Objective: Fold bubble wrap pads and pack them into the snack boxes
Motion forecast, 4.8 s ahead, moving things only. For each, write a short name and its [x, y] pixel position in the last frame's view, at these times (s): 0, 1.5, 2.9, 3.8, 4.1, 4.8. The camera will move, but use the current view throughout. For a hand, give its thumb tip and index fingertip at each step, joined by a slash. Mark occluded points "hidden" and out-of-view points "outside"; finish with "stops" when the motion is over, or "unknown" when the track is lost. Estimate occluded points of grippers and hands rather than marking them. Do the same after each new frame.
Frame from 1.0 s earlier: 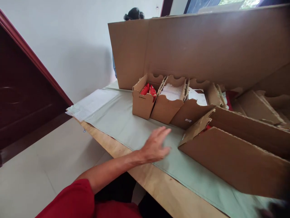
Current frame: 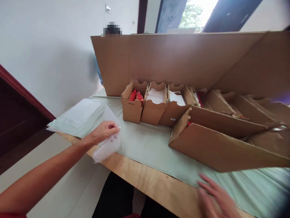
open cardboard box with red and pink snack packets: [220, 139] [220, 139] [220, 139] [238, 153] [262, 157] [264, 156]
clear bubble wrap sheet: [108, 136] [161, 164] [163, 183] [172, 182] [172, 182] [170, 178]
left hand: [121, 129]/[117, 133] [144, 164]/[150, 154] unknown

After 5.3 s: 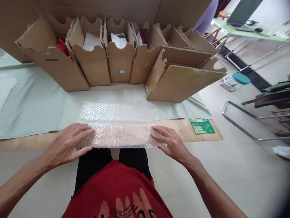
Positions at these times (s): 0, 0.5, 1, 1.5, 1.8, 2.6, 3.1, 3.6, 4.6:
clear bubble wrap sheet: [120, 125] [127, 117] [129, 117] [128, 116] [129, 121] [128, 119] [120, 107] [122, 108] [118, 110]
left hand: [90, 145]/[96, 131] [87, 123]/[85, 125] [93, 117]/[90, 119] [92, 116]/[87, 113] [91, 106]/[87, 109] [114, 140]/[120, 124] [116, 124]/[117, 115] [118, 130]/[120, 123] [114, 123]/[114, 116]
right hand: [156, 141]/[150, 135] [166, 121]/[165, 123] [161, 122]/[164, 111] [159, 113]/[160, 110] [159, 129]/[158, 125] [144, 142]/[132, 137] [130, 115]/[133, 106] [132, 129]/[125, 127] [127, 125]/[122, 121]

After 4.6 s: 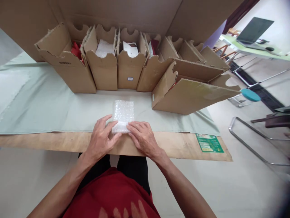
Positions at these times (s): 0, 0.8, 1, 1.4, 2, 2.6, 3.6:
open cardboard box with red and pink snack packets: [190, 88] [190, 88] [190, 88] [190, 88] [190, 88] [195, 92] [194, 93]
clear bubble wrap sheet: [123, 117] [124, 120] [123, 124] [137, 148] [237, 125] [241, 81] hidden
left hand: [118, 130]/[118, 122] [111, 124]/[107, 117] [117, 130]/[114, 122] [132, 147]/[135, 136] [177, 97]/[192, 77] [182, 102]/[193, 102] [181, 104]/[190, 104]
right hand: [131, 133]/[126, 129] [130, 124]/[125, 118] [130, 129]/[126, 126] [139, 160]/[137, 123] [259, 123]/[252, 116] [263, 76]/[252, 75] [176, 91]/[170, 93]

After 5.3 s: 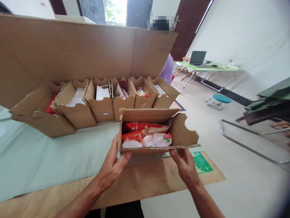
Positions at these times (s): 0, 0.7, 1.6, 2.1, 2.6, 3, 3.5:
open cardboard box with red and pink snack packets: [155, 132] [133, 146] [27, 155] outside outside [4, 116] [2, 122]
left hand: [128, 151]/[125, 134] [80, 175]/[82, 150] outside outside [20, 142]/outside [33, 129]/outside [33, 150]/[12, 144]
right hand: [168, 148]/[167, 140] [141, 166]/[145, 159] [49, 164]/[62, 146] [5, 149]/[12, 126] [43, 158]/[36, 155] stops

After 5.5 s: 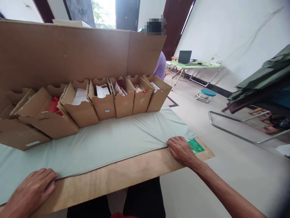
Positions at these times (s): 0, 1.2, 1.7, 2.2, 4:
pale green tablecloth: [97, 145] [96, 148] [92, 152] [97, 152] [105, 149]
right hand: [170, 143]/[168, 146] [143, 155]/[140, 157] [144, 158]/[144, 163] [176, 144]/[173, 147] [185, 135]/[184, 136]

